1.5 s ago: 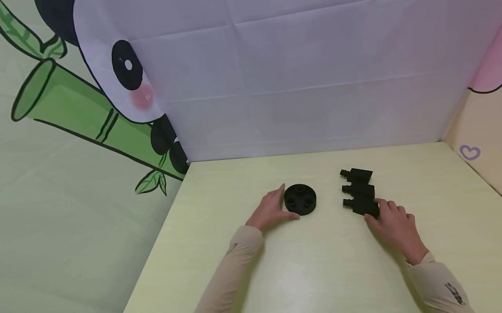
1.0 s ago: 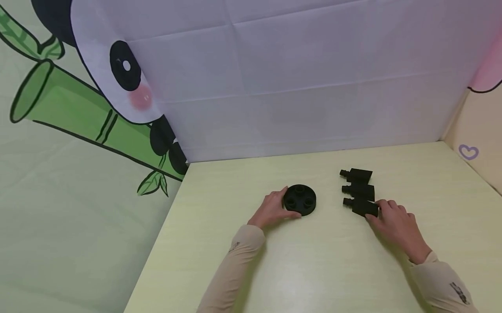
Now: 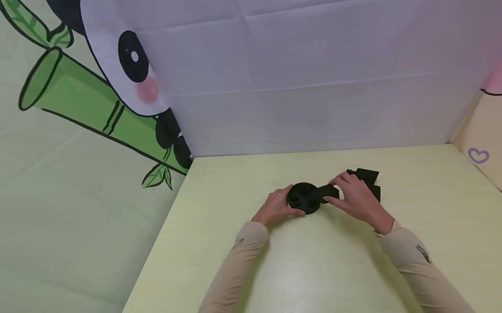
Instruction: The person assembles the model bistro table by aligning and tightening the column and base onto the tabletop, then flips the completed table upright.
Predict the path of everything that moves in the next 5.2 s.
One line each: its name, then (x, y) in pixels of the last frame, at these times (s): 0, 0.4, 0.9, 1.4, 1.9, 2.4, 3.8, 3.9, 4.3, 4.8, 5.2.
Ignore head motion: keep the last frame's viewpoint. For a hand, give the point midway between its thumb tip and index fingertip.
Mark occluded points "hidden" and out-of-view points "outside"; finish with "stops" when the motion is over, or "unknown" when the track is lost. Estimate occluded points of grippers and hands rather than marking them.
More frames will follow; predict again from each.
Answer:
round black tabletop disc: (303, 198) (300, 200) (301, 198) (300, 200) (302, 200) (303, 199) (298, 208) (298, 209) (297, 209) (297, 210) (300, 207)
black table leg with threaded peg: (325, 192) (318, 193) (315, 190) (315, 191) (316, 191) (315, 190) (311, 199) (311, 198) (309, 197) (309, 198) (312, 192)
left hand: (292, 198) (290, 199) (291, 198) (291, 199) (293, 199) (294, 198) (290, 208) (290, 207) (290, 207) (288, 208) (290, 205)
right hand: (321, 193) (310, 193) (305, 191) (309, 195) (310, 194) (308, 190) (305, 199) (305, 199) (304, 198) (304, 201) (305, 190)

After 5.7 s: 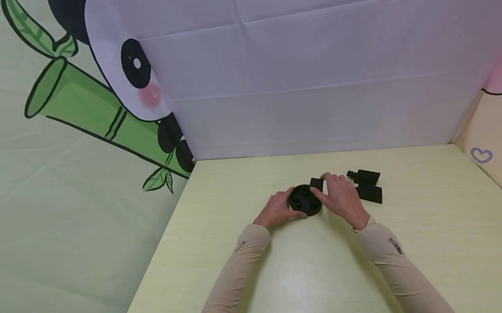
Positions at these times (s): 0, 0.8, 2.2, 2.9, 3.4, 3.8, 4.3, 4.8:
right hand: (310, 184) (312, 186) (314, 187) (314, 190) (316, 193) (317, 194) (314, 197) (310, 193)

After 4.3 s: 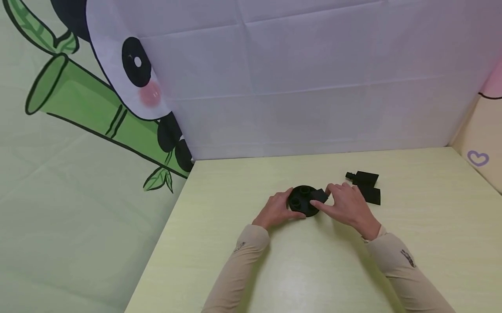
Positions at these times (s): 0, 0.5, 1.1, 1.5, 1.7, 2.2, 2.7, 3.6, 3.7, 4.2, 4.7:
right hand: (314, 200) (309, 197) (310, 198) (309, 199) (307, 195) (305, 195) (305, 192) (307, 192) (306, 191) (305, 188) (306, 186)

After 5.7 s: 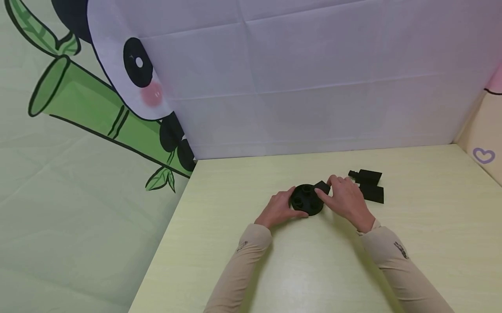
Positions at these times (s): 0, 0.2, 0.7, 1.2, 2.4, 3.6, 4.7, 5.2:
black table leg with threaded peg: (373, 193) (373, 193) (373, 193) (373, 193) (373, 193) (367, 193) (314, 179) (312, 178)
right hand: (316, 190) (315, 188) (314, 190) (316, 193) (317, 198) (369, 195) (311, 177) (304, 176)

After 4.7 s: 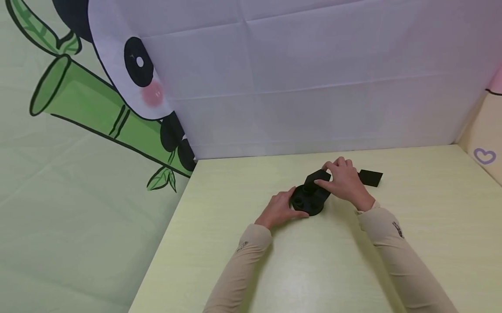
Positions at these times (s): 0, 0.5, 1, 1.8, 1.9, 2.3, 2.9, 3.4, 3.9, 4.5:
black table leg with threaded peg: (316, 179) (314, 178) (312, 179) (312, 180) (311, 179) (310, 180) (308, 181) (307, 181) stops
right hand: (312, 177) (305, 176) (303, 176) (306, 180) (306, 180) (304, 179) (301, 181) (301, 181) (299, 177) (296, 176)

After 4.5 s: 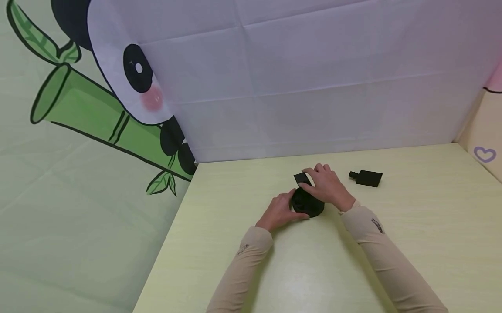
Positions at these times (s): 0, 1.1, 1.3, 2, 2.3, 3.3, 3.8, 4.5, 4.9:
right hand: (295, 178) (300, 177) (301, 179) (301, 172) (302, 173) (305, 176) (305, 179) (306, 184) (306, 185)

